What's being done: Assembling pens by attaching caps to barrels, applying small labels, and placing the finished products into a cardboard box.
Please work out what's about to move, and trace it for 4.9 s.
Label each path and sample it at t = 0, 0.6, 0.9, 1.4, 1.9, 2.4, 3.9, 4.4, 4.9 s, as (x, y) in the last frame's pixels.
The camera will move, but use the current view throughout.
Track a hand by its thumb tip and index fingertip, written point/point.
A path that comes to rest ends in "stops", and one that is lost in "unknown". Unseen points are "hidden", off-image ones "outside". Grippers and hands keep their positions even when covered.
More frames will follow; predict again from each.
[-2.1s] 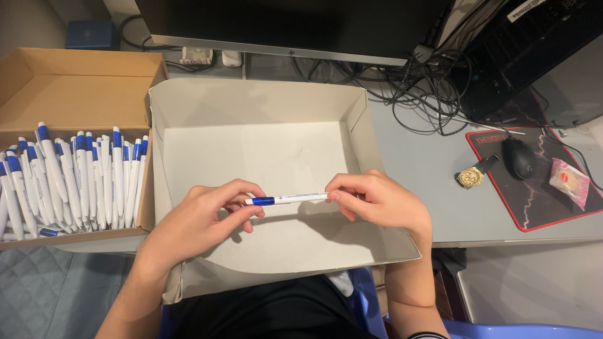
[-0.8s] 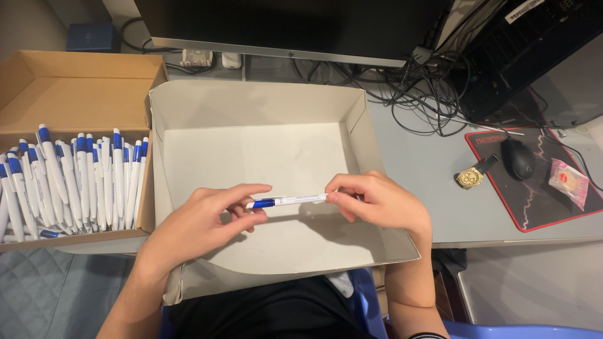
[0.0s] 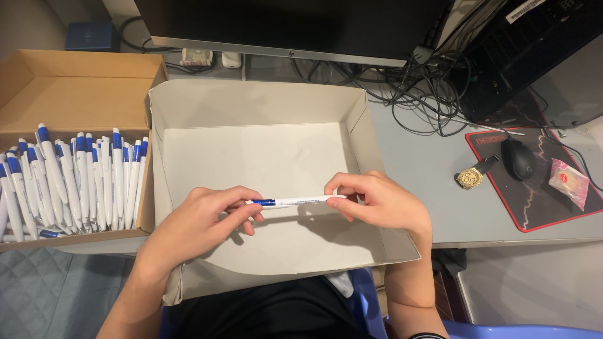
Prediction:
blue pen cap with white clip: (262, 202) (263, 197) (262, 201) (262, 201) (261, 200) (262, 203) (264, 205) (261, 201) (250, 186)
left hand: (252, 210)/(266, 208) (256, 217)/(268, 194) (252, 212)/(265, 203) (253, 205)/(262, 215) (256, 218)/(266, 190) (251, 213)/(259, 207) (254, 202)/(260, 218) (254, 213)/(264, 200) (245, 192)/(253, 187)

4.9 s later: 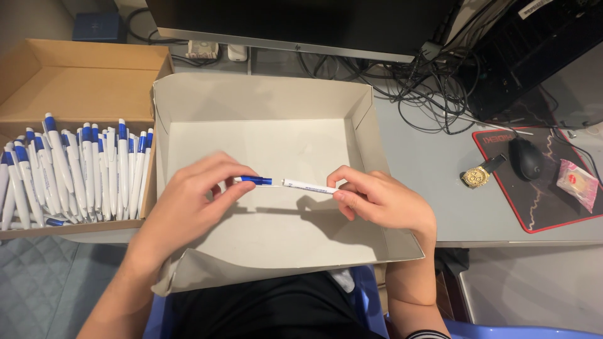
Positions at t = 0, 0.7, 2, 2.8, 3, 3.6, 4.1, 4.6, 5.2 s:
white pen barrel: (314, 187) (313, 189) (311, 198) (310, 199) (310, 198) (320, 169) (322, 165) (303, 163) (319, 161)
blue pen cap with white clip: (254, 180) (241, 124) hidden hidden hidden (185, 125) stops
thin white ink refill: hidden hidden hidden hidden hidden hidden hidden (286, 164) (269, 167)
left hand: (250, 185)/(258, 180) (235, 131)/(239, 127) (329, 104)/(331, 112) (196, 117)/(195, 123) (190, 118)/(188, 124) (267, 175)/(274, 155) (282, 168)/(273, 182) (272, 162)/(260, 176) (238, 168)/(233, 179)
right hand: (340, 193)/(331, 196) (337, 197)/(333, 198) (337, 197)/(332, 204) (336, 199)/(330, 205) (337, 199)/(331, 204) (352, 173)/(336, 173) (319, 173)/(310, 161) (310, 163)/(282, 153) (318, 164)/(301, 162)

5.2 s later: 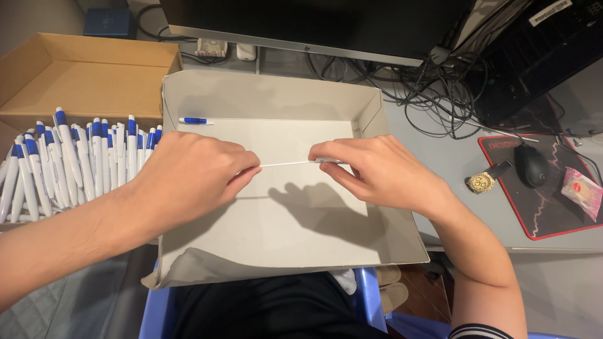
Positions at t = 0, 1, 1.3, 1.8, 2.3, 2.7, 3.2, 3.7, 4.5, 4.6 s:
white pen barrel: (328, 160) (331, 169) (331, 171) (332, 168) (333, 169) (321, 173) (335, 179) (337, 226) (358, 258) (359, 264)
thin white ink refill: (278, 165) (283, 181) (256, 199) (220, 245) (234, 261) stops
small metal spring: hidden hidden hidden hidden hidden (305, 176) (288, 146) (278, 127) hidden hidden
left hand: (247, 165)/(242, 176) (275, 188)/(265, 189) (243, 200)/(236, 203) (205, 238)/(207, 240) (252, 217)/(252, 219) (300, 185)/(301, 191) (279, 163)/(279, 168) (267, 126)/(264, 125) (272, 121)/(267, 122) (273, 121)/(268, 121)
right hand: (327, 163)/(310, 161) (314, 176)/(315, 178) (319, 173)/(318, 177) (329, 171)/(316, 172) (327, 174)/(316, 166) (321, 174)/(311, 175) (329, 187)/(328, 184) (342, 229)/(340, 226) (350, 255)/(342, 245) (351, 255)/(342, 246)

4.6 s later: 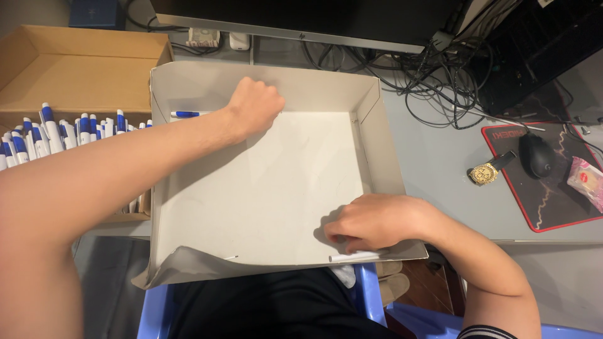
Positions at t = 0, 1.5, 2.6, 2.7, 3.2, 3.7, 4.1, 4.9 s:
white pen barrel: hidden (119, 170) (127, 92) (187, 110) (304, 191) (299, 196) (301, 194) (304, 194)
blue pen cap with white clip: (121, 121) (119, 125) (72, 36) (113, 73) (254, 192) (256, 199) stops
left hand: (270, 113)/(264, 113) (126, 117)/(112, 124) (93, 34)/(91, 24) (138, 82)/(123, 61) (258, 203)/(255, 194) (252, 212)/(264, 192) (254, 206)/(270, 192) (253, 205)/(270, 195)
right hand: (350, 250)/(341, 240) (347, 241)/(347, 232) (333, 209)/(326, 198) (331, 200)/(321, 184) (331, 196)/(329, 203) (335, 187)/(341, 214) (337, 186)/(342, 213) (336, 186)/(339, 209)

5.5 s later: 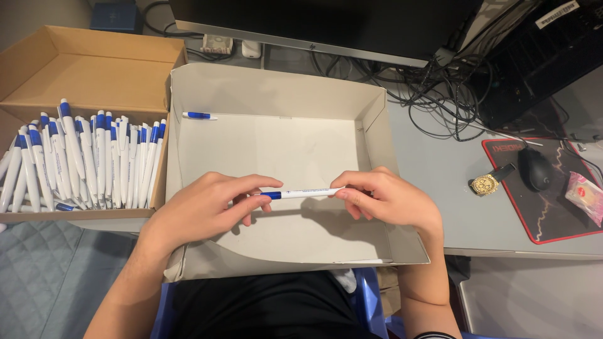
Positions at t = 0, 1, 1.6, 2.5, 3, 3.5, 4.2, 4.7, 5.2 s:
left hand: (262, 200)/(283, 189) (261, 205)/(270, 194) (261, 196)/(265, 207) (260, 202)/(269, 195) (260, 198)/(270, 201) (261, 192)/(259, 215) (260, 201)/(270, 186) (261, 197)/(270, 196) (261, 191)/(259, 211)

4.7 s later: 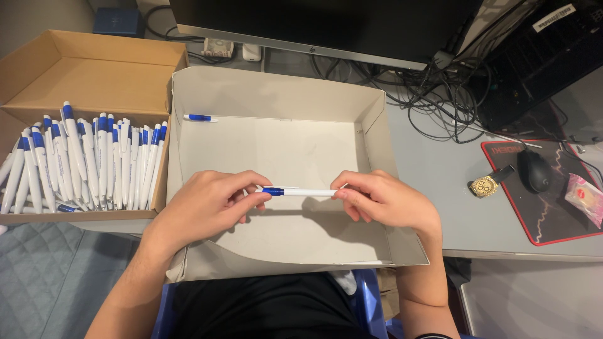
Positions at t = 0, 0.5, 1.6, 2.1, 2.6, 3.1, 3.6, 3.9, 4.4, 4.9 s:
white pen barrel: (316, 192) (315, 194) (316, 193) (316, 195) (316, 193) (317, 193) (317, 193) (317, 193) (319, 186) (315, 205)
blue pen cap with white clip: (271, 191) (273, 193) (271, 193) (272, 194) (270, 192) (270, 193) (271, 193) (273, 192) (259, 171) (307, 117)
left hand: (261, 199)/(269, 197) (261, 192)/(259, 212) (264, 202)/(272, 192) (262, 196)/(270, 204) (267, 199)/(275, 191) (263, 202)/(271, 189) (264, 195)/(267, 202) (263, 190)/(263, 205) (254, 178)/(262, 166) (301, 119)/(301, 117)
right hand: (342, 192)/(336, 203) (340, 196)/(334, 199) (342, 191)/(336, 203) (340, 198)/(334, 199) (342, 195)/(333, 198) (342, 188)/(337, 204) (341, 198)/(333, 198) (342, 200)/(333, 196) (344, 193)/(336, 195) (341, 204)/(331, 205)

